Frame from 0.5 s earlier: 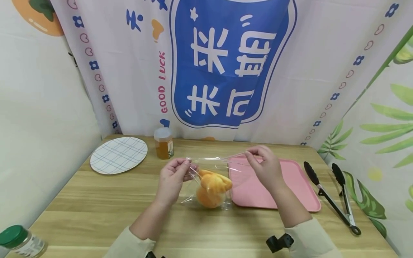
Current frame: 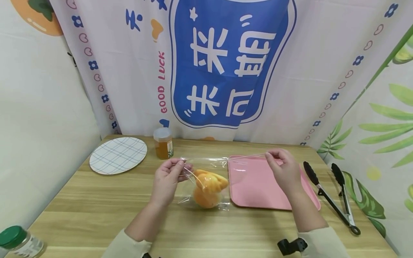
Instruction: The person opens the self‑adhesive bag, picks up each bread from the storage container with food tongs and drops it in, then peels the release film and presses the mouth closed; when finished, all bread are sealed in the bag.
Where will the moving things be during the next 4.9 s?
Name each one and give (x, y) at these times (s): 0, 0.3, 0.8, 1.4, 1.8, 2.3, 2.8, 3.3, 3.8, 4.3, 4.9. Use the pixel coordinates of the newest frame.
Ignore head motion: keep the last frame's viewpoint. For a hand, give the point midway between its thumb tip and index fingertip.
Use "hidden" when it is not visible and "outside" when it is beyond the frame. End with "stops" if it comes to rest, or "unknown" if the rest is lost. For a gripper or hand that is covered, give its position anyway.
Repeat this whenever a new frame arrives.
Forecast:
thin clear release film strip: (249, 156) (257, 157) (272, 160) (325, 171) (311, 198) (259, 210) (256, 227) (261, 230) stops
right hand: (261, 154) (275, 155) (299, 158) (325, 168) (308, 188) (255, 209) (239, 220) (244, 195) (234, 175) (231, 169) (234, 166)

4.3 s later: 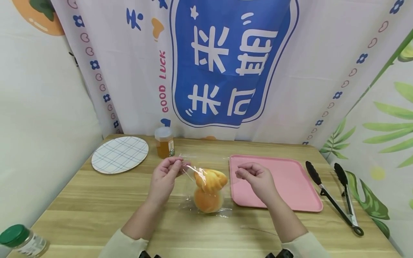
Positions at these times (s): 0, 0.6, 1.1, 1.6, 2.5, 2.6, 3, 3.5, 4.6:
left hand: (178, 161) (182, 163) (181, 164) (180, 169) (186, 172) (186, 172) (185, 170) (188, 168) (196, 174)
right hand: (233, 169) (235, 166) (236, 166) (239, 170) (240, 172) (239, 172) (237, 172) (235, 169) (210, 177)

